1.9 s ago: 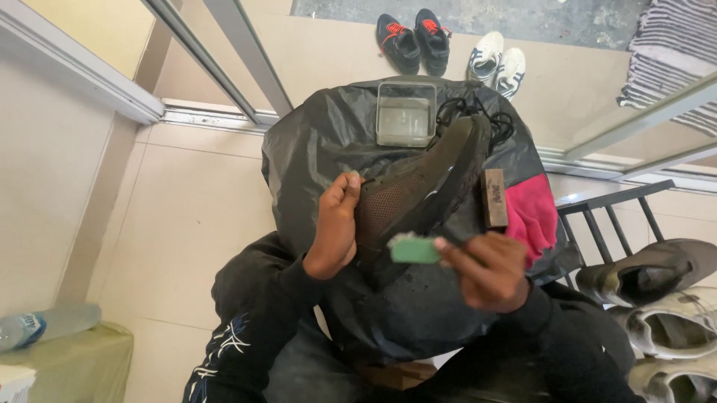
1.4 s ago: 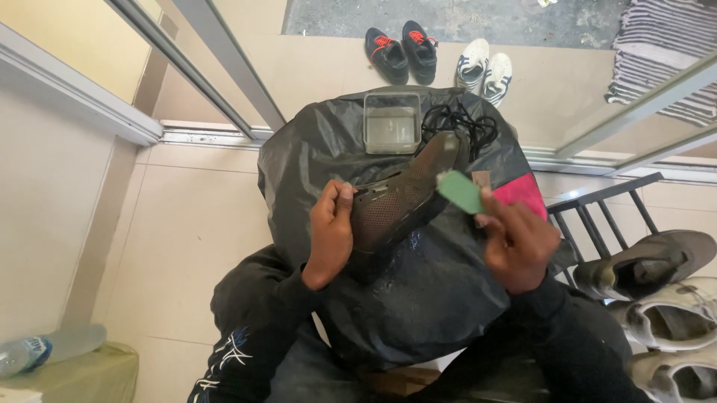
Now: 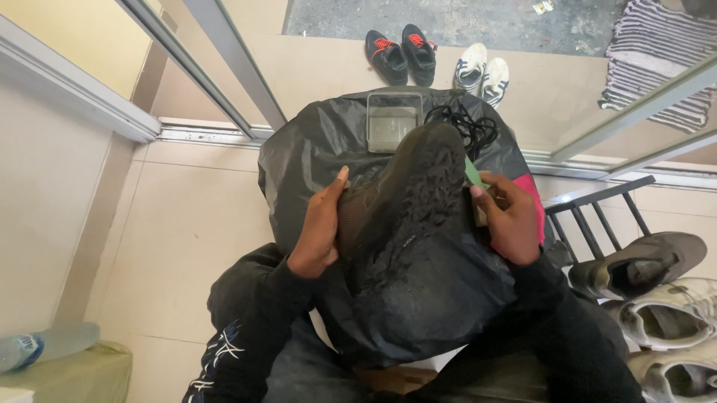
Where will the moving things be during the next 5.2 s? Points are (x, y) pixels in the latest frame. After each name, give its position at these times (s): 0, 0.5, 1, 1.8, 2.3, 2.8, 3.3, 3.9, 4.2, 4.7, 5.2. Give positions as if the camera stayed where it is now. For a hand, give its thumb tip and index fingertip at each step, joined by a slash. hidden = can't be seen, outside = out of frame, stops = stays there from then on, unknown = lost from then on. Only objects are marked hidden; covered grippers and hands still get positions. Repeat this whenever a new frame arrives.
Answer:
dark brown mesh sneaker: (403, 205) (406, 193) (408, 189) (419, 219) (412, 203) (409, 200) (400, 194) (393, 207) (393, 212) (394, 217) (382, 218)
green scrubbing brush: (475, 177) (481, 190) (482, 188) (518, 161) (499, 178) (488, 178) (541, 152) (524, 159) (506, 162) (464, 146) (403, 119)
left hand: (348, 171)/(366, 186) (351, 178)/(359, 179) (372, 185)/(380, 178) (387, 215)/(393, 200) (366, 188)/(380, 182) (362, 184)/(375, 180) (390, 212)/(394, 195) (402, 226)/(408, 222) (388, 233)/(406, 224) (389, 237)/(401, 228) (366, 208)/(370, 202)
right hand: (475, 189)/(479, 179) (459, 217)/(447, 204) (462, 217)/(448, 199) (500, 178)/(495, 167) (487, 199)/(470, 197) (476, 204)/(463, 192) (508, 176)/(500, 163) (497, 182)/(495, 169) (489, 188)/(488, 173) (472, 164)/(478, 145) (418, 130)/(414, 119)

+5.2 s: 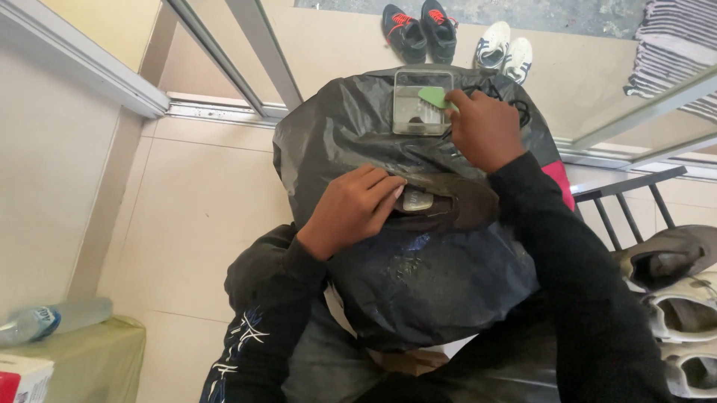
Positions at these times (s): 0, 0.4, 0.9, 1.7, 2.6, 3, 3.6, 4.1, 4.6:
dark brown mesh sneaker: (417, 201) (411, 201) (418, 201) (435, 190) (439, 187) (429, 188) (424, 199) (426, 199) (429, 195)
green scrubbing brush: (437, 98) (435, 92) (490, 161) (477, 218) (454, 221) (464, 215) (447, 239) (454, 229) (442, 226)
left hand: (401, 191)/(404, 185) (374, 179)/(375, 174) (404, 236)/(398, 216) (410, 204)/(400, 201) (402, 192)/(392, 223) (387, 189)/(388, 215) (387, 206)/(380, 235) (389, 203)/(383, 198) (425, 265)/(417, 178)
right hand: (452, 111)/(449, 99) (451, 102)/(451, 94) (505, 179)/(495, 160) (473, 236)/(480, 200) (461, 234)/(459, 213) (468, 228)/(467, 206) (455, 251)/(449, 232) (462, 246)/(456, 224) (452, 245)/(450, 220)

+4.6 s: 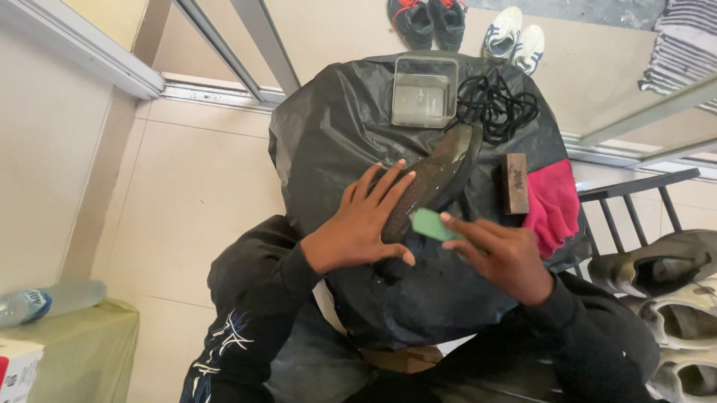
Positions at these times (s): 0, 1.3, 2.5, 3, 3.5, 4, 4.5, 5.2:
green scrubbing brush: (437, 227) (454, 215) (441, 225) (472, 189) (444, 221) (450, 215) (451, 209) (465, 195)
left hand: (417, 269)/(412, 176) (430, 262)/(443, 176) stops
right hand: (447, 247)/(445, 222) (457, 231)/(456, 203) (448, 239)/(441, 217) (481, 207)/(481, 184) (449, 236)/(448, 214) (463, 230)/(457, 213) (465, 228)/(460, 209) (478, 212)/(474, 188)

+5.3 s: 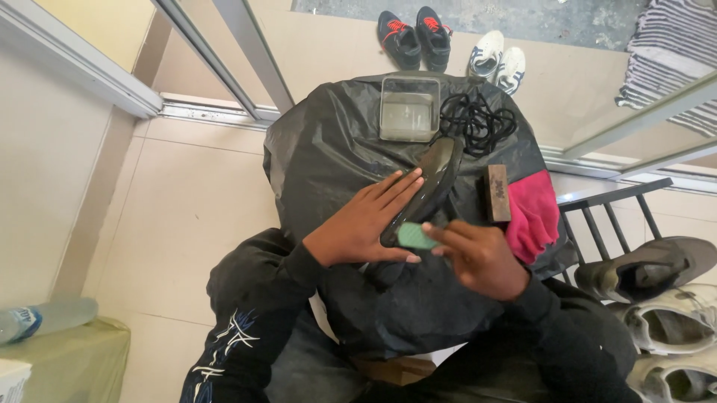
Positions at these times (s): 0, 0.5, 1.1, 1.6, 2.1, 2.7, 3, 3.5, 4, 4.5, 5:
green scrubbing brush: (422, 236) (443, 209) (443, 209) (431, 227) (442, 207) (429, 226) (426, 231) (433, 217) (430, 235) (449, 203) (432, 221)
right hand: (430, 249)/(425, 234) (453, 226)/(450, 204) (457, 224)/(450, 204) (440, 241)/(434, 223) (455, 224)/(451, 206) (441, 240)/(433, 222) (436, 248)/(428, 229) (443, 234)/(441, 215) (438, 249)/(432, 229) (461, 221)/(459, 202) (443, 238)/(438, 219)

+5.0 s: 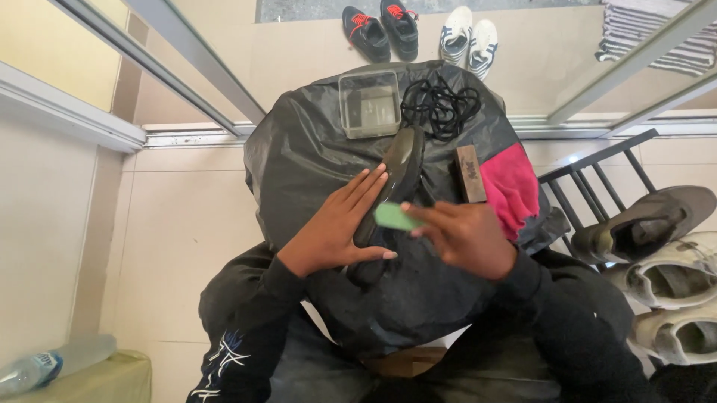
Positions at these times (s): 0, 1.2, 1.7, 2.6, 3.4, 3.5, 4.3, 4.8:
green scrubbing brush: (401, 217) (405, 199) (391, 231) (420, 178) (429, 168) (416, 192) (424, 155) (435, 137)
left hand: (395, 260)/(389, 176) (392, 264)/(388, 192) (392, 260)/(390, 196) (394, 262)/(386, 176) stops
right hand: (415, 232)/(407, 214) (415, 214)/(410, 195) (404, 242)/(392, 224) (428, 197)/(426, 174) (440, 185)/(436, 164) (431, 204)/(420, 187) (440, 163)/(430, 151) (450, 146)/(442, 137)

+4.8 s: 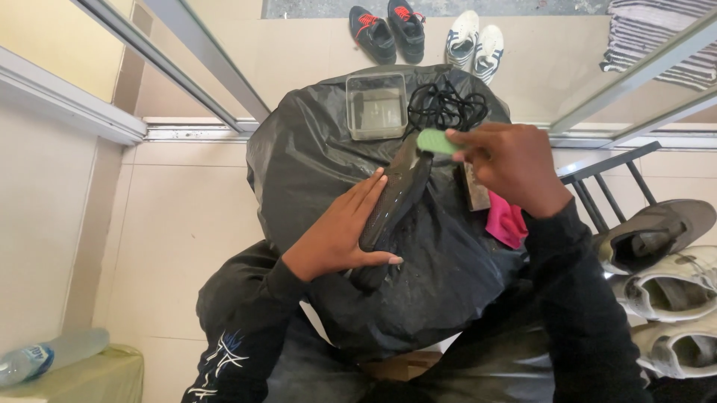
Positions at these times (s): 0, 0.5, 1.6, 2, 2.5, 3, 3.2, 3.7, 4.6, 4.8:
green scrubbing brush: (443, 142) (451, 139) (439, 169) (436, 189) (435, 171) (413, 210) (410, 212) (412, 213) (413, 214) (391, 237)
right hand: (458, 152)/(450, 143) (468, 151)/(457, 141) (448, 183)/(445, 169) (447, 200)/(440, 185) (446, 182)/(443, 171) (423, 222)/(417, 206) (421, 221)/(415, 208) (424, 225)/(418, 213) (425, 225)/(418, 211) (399, 243)/(392, 233)

